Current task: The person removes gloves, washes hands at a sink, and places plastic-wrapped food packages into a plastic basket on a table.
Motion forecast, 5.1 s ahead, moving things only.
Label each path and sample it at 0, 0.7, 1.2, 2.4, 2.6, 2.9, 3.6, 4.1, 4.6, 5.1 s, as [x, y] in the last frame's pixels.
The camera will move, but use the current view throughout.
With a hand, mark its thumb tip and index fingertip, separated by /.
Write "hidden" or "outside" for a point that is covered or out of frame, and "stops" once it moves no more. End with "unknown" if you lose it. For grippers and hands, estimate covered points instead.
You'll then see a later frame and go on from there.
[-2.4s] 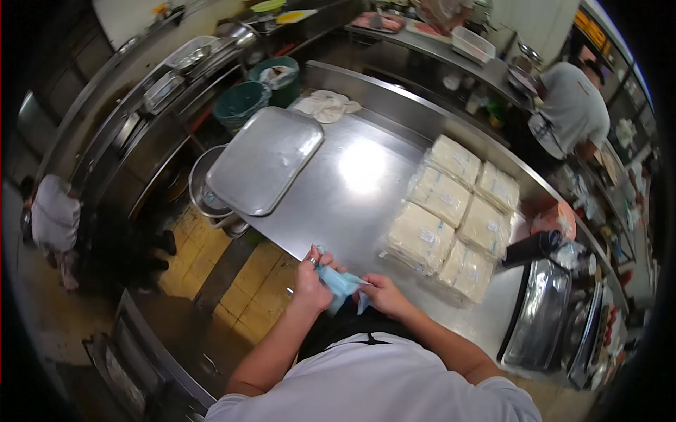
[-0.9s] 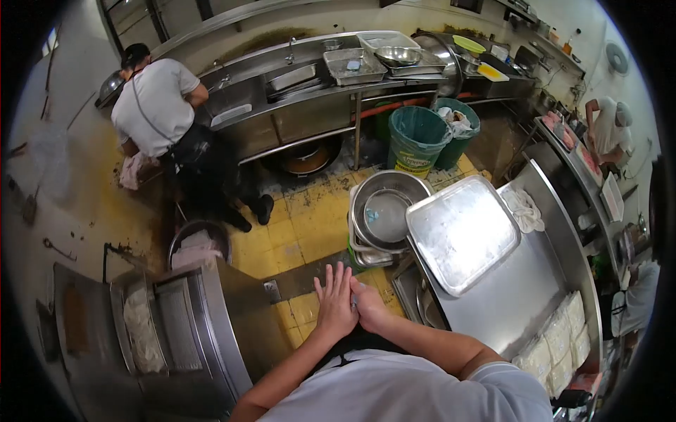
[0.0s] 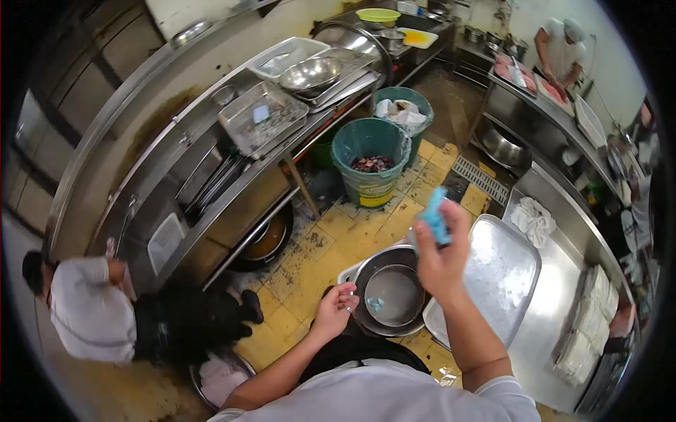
blue disposable gloves: [435, 215] [355, 167] [355, 167] [355, 167] [355, 167] hidden hidden hidden hidden hidden
large flat metal tray: [490, 281] [490, 289] [484, 293] [394, 174] [387, 144] [382, 114] [379, 96] [362, 91] [363, 97] [358, 89]
left hand: [355, 301]/[352, 286] [320, 246]/[324, 244] [358, 293]/[362, 291] [292, 168]/[298, 168] [291, 134]/[297, 134] [307, 102]/[314, 104] [318, 76]/[320, 80] [319, 84]/[323, 87] [275, 90]/[271, 85] [258, 113]/[254, 110]
right hand: [420, 224]/[434, 203] [448, 303]/[467, 300] [501, 349]/[507, 354] [399, 205]/[397, 203] [391, 166]/[392, 166] [389, 126]/[387, 126] [384, 109]/[384, 111] [346, 106]/[346, 113] [351, 108]/[354, 113] [361, 94]/[370, 93]

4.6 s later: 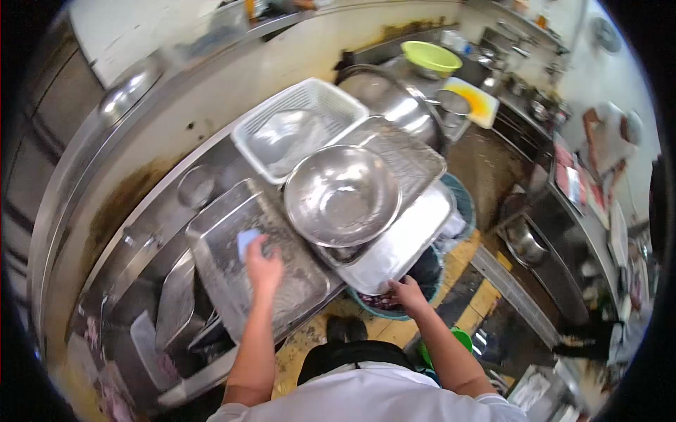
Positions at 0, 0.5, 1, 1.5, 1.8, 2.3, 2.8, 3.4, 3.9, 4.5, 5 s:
blue sponge: [247, 243] [241, 239] [327, 229] [463, 205] [451, 209] [467, 168] [435, 136] [365, 98] hidden hidden hidden
left hand: [273, 250]/[264, 237] [246, 248]/[239, 241] [327, 238]/[312, 232] [469, 221]/[463, 212] [446, 206]/[456, 208] [472, 166]/[468, 164] [434, 130]/[434, 132] [374, 95]/[371, 95] [494, 103]/[493, 100] [480, 65]/[478, 68] [467, 57]/[465, 61]
right hand: [391, 281]/[392, 280] [414, 277]/[426, 266] [474, 236]/[470, 224] [461, 204]/[457, 202] [452, 193]/[448, 203] [473, 161]/[456, 166] [510, 158]/[499, 156] [512, 143]/[507, 143] [504, 92]/[507, 94] [485, 59]/[477, 61] [446, 53]/[442, 55]

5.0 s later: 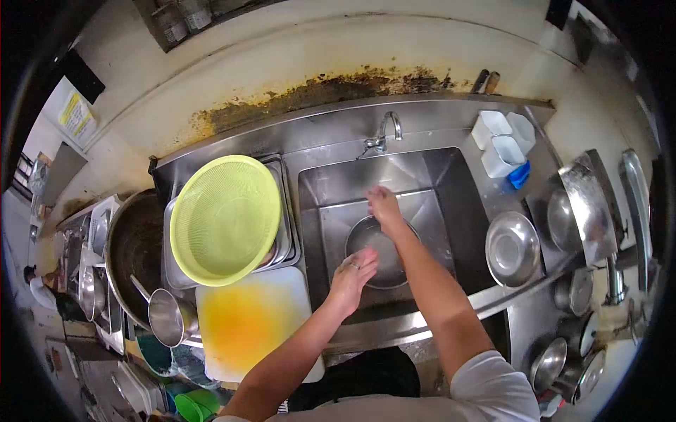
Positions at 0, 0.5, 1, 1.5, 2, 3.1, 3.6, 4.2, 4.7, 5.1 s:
left hand: [360, 255]/[369, 251] [357, 238]/[360, 237] [391, 173]/[397, 169] [395, 168]/[385, 158] [394, 155]/[389, 155] [398, 179]/[395, 177] [396, 159]/[389, 159] [389, 162]/[386, 162] [398, 175]/[378, 159] [382, 167]/[382, 174]
right hand: [366, 192]/[371, 187] [368, 148]/[369, 149] [391, 166]/[393, 170] [381, 161]/[378, 162] [383, 188]/[392, 180] [394, 178]/[389, 183] [380, 166]/[378, 177] [381, 192]/[392, 180] [379, 157]/[378, 161] [383, 161]/[383, 158]

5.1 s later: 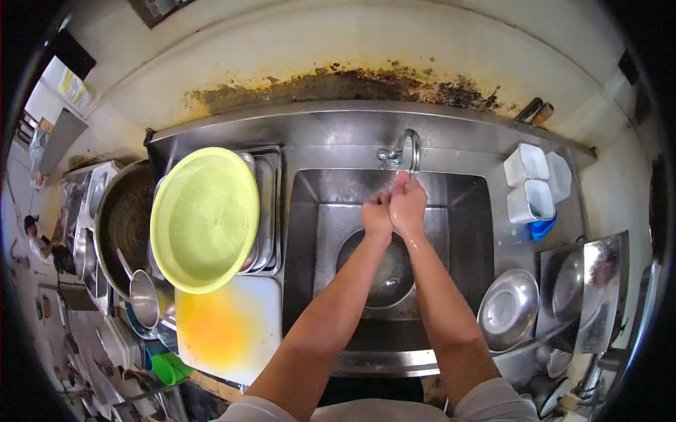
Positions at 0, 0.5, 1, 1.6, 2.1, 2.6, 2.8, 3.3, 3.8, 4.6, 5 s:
left hand: [390, 190]/[389, 195] [372, 254]/[373, 251] [304, 329]/[306, 321] [168, 389]/[170, 383] [145, 416]/[153, 407] outside/[141, 421] [127, 415]/[128, 415] [130, 413]/[130, 414] [103, 391]/[104, 391] [81, 357]/[82, 358] [80, 349]/[80, 350]
right hand: [392, 185]/[394, 180] [347, 185]/[374, 162] [327, 242]/[331, 251] [166, 389]/[167, 387] [132, 409]/[135, 411] outside outside [119, 401]/[120, 401] [104, 385]/[105, 384] [84, 355]/[86, 356] [78, 345]/[79, 344]

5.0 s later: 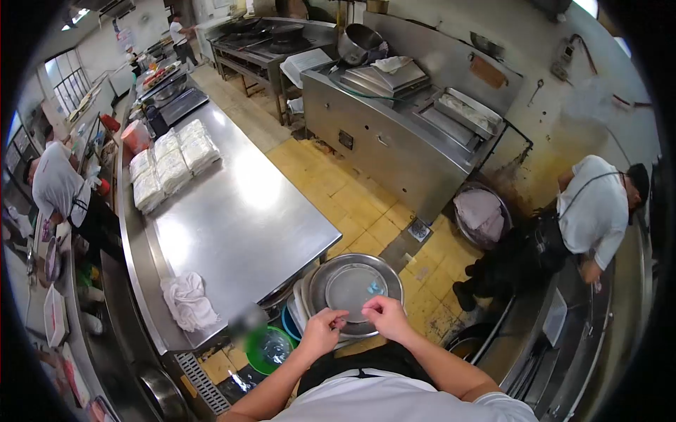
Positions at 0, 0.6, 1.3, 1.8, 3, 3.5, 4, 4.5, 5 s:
white perforated plastic basket: [305, 65] [305, 65] [305, 65] [305, 65] [305, 65] [308, 66] [303, 51] [303, 49] [296, 43]
left hand: [343, 323]/[345, 313] [452, 236]/[448, 231] [425, 182]/[420, 181] [354, 111]/[349, 111] [284, 77]/[287, 81] [283, 73]/[290, 79] [284, 56]/[292, 59] [281, 55]/[288, 61] [268, 52]/[276, 54]
right hand: [363, 311]/[365, 309] [452, 236]/[449, 236] [431, 175]/[429, 175] [361, 104]/[358, 104] [310, 63]/[311, 65] [306, 58]/[308, 61] [303, 56]/[306, 58] [305, 58]/[307, 60] [313, 55]/[314, 57]

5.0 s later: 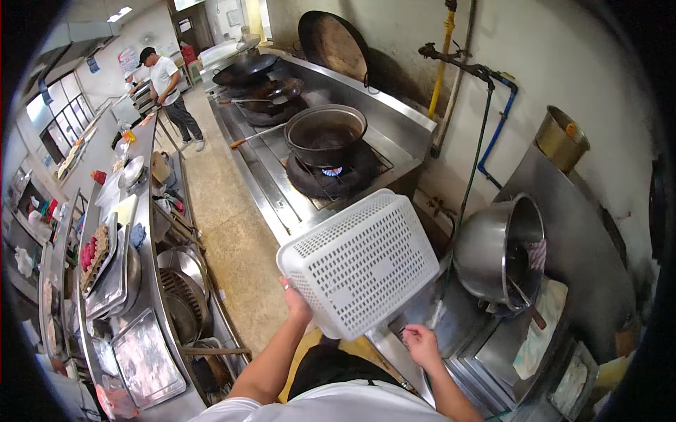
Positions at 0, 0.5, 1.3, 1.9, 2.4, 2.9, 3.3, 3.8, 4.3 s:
white perforated plastic basket: [359, 264] [335, 243] [315, 256] [308, 359] hidden hidden hidden hidden hidden
left hand: [281, 279]/[302, 270] [268, 246]/[286, 252] [233, 250]/[257, 251] [229, 369]/[249, 356] outside unknown
right hand: [404, 334]/[406, 330] [392, 284]/[388, 290] [441, 247]/[430, 245] [405, 283]/[394, 284] outside/[262, 403] outside outside outside outside

